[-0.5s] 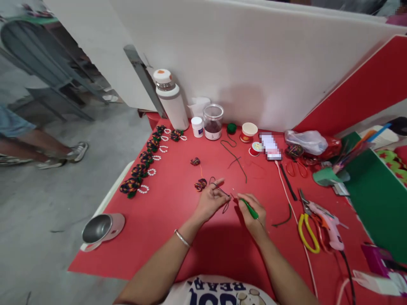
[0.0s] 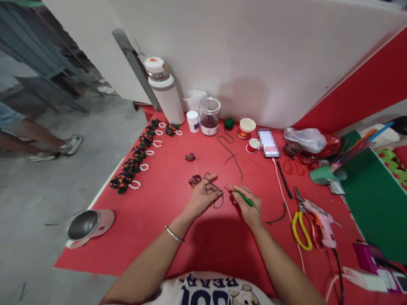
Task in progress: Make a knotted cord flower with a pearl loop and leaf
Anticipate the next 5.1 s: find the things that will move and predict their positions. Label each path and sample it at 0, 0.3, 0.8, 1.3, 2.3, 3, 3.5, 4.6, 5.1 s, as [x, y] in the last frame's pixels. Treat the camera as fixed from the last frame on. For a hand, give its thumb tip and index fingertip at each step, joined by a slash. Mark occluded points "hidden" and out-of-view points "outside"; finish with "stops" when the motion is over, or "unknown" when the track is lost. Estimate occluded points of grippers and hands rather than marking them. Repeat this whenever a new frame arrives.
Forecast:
right hand: [235, 194]/[232, 188] [232, 197]/[227, 194] [232, 195]/[228, 196] [231, 196]/[227, 197] [232, 195]/[228, 195] [230, 196]/[226, 195] [229, 197]/[225, 195] stops

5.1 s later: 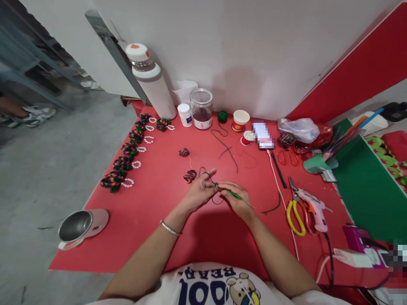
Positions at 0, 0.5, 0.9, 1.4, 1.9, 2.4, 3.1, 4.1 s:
green-handled crochet hook: [235, 196] [236, 195] [237, 196] [246, 203] [252, 215] [259, 216] [261, 209] [267, 215]
dark multicolored cord: [216, 187] [216, 187] [217, 186] [223, 182] [221, 190] [220, 194] [223, 193] [223, 192]
left hand: [221, 189]/[216, 171] [221, 185]/[217, 172] [221, 184]/[215, 169] [225, 186]/[223, 162] [221, 195]/[229, 171] [220, 198]/[228, 176] [226, 200]/[234, 173] [223, 201]/[236, 179]
right hand: [222, 191]/[217, 186] [223, 190]/[218, 186] [223, 191]/[219, 186] [229, 193]/[224, 185] [228, 207]/[224, 200] [235, 213]/[226, 204] [243, 207]/[233, 200] [243, 213]/[234, 202]

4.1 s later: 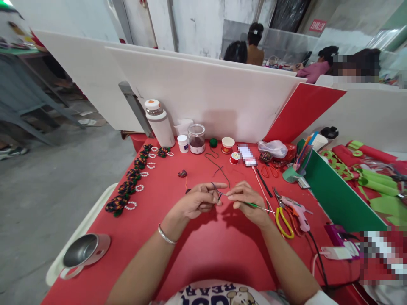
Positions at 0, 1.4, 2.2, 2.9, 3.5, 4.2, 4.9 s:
green-handled crochet hook: [251, 205] [251, 205] [240, 210] [258, 201] [247, 205] [257, 202] [240, 214]
dark multicolored cord: [219, 196] [221, 199] [224, 190] [223, 204] [226, 193] [221, 204] [226, 194]
left hand: [219, 202]/[228, 186] [218, 206]/[229, 191] [227, 199]/[229, 188] [218, 210]/[231, 198] [226, 202]/[225, 175] [216, 212]/[231, 196] [233, 205]/[225, 176]
right hand: [234, 207]/[227, 200] [234, 208]/[227, 200] [227, 200]/[224, 194] [243, 203]/[237, 203] [232, 197]/[228, 192] [241, 204]/[235, 202] [228, 203]/[225, 196]

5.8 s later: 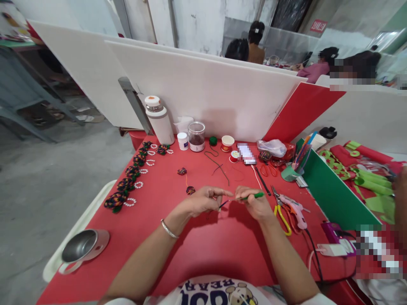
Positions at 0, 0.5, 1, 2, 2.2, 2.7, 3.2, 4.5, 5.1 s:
green-handled crochet hook: [256, 196] [249, 203] [251, 203] [255, 199] [256, 199] [245, 204] [249, 206] [254, 200] [246, 201]
dark multicolored cord: [223, 204] [228, 197] [225, 192] [222, 194] [222, 195] [221, 193] [221, 193] [223, 197] [223, 193]
left hand: [220, 211]/[233, 200] [233, 209]/[236, 193] [232, 194]/[230, 188] [228, 201]/[229, 188] [227, 203]/[229, 193] [232, 200]/[232, 180] [230, 203]/[231, 185] [229, 206]/[232, 190] [233, 202]/[230, 178]
right hand: [247, 198]/[238, 198] [236, 200]/[232, 193] [236, 200]/[232, 193] [237, 198]/[232, 195] [238, 200]/[233, 198] [233, 198]/[226, 194] [233, 203]/[228, 196] [238, 199]/[233, 195] [235, 195]/[230, 193]

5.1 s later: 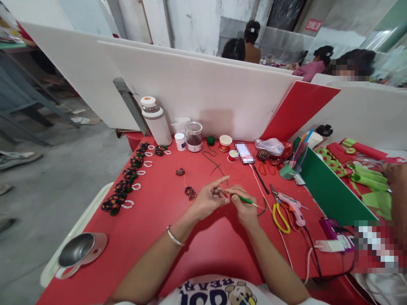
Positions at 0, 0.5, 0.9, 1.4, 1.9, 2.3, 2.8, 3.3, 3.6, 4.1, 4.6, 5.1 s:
green-handled crochet hook: [245, 200] [250, 200] [259, 194] [245, 206] [255, 197] [260, 194] [244, 204] [253, 199] [261, 193] [249, 199] [248, 200] [242, 210]
dark multicolored cord: [222, 192] [222, 195] [225, 197] [226, 192] [224, 197] [226, 201] [225, 193] [226, 199] [227, 203] [228, 197] [223, 192] [226, 195]
left hand: [232, 201]/[228, 177] [230, 206]/[232, 188] [226, 206]/[231, 193] [233, 201]/[224, 174] [227, 210]/[231, 188] [225, 209]/[230, 196] [231, 202]/[225, 175] [229, 213]/[230, 184] [225, 215]/[234, 195] [236, 210]/[233, 183] [232, 198]/[228, 183] [231, 193]/[225, 175]
right hand: [234, 194]/[228, 192] [235, 198]/[230, 194] [245, 196]/[240, 198] [231, 195]/[227, 192] [239, 197]/[234, 196] [247, 196]/[241, 198] [231, 195]/[226, 192] [238, 196]/[233, 194] [247, 194]/[242, 197] [237, 198]/[230, 194] [234, 196]/[229, 194] [230, 198]/[226, 192]

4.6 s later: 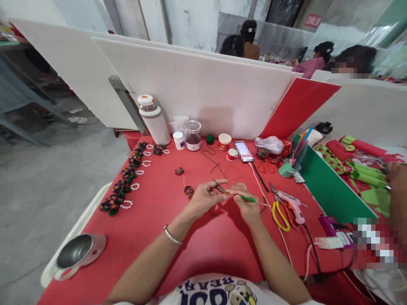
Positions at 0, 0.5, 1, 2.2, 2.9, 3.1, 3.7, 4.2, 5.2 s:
green-handled crochet hook: [248, 199] [242, 209] [253, 199] [253, 200] [241, 209] [248, 205] [260, 191] [237, 213] [250, 199]
dark multicolored cord: [223, 191] [225, 194] [219, 198] [219, 201] [226, 190] [226, 198] [225, 202] [222, 191] [222, 197]
left hand: [231, 197]/[228, 182] [230, 192]/[224, 174] [225, 196]/[224, 180] [228, 199]/[229, 188] [232, 196]/[228, 178] [233, 199]/[232, 184] [227, 209]/[232, 196] [231, 201]/[228, 181] [231, 204]/[231, 182]
right hand: [234, 195]/[229, 193] [229, 197]/[226, 192] [236, 197]/[231, 195] [237, 199]/[232, 195] [228, 197]/[225, 191] [233, 197]/[228, 193] [246, 192]/[240, 196] [225, 200]/[223, 195] [239, 194]/[232, 194]

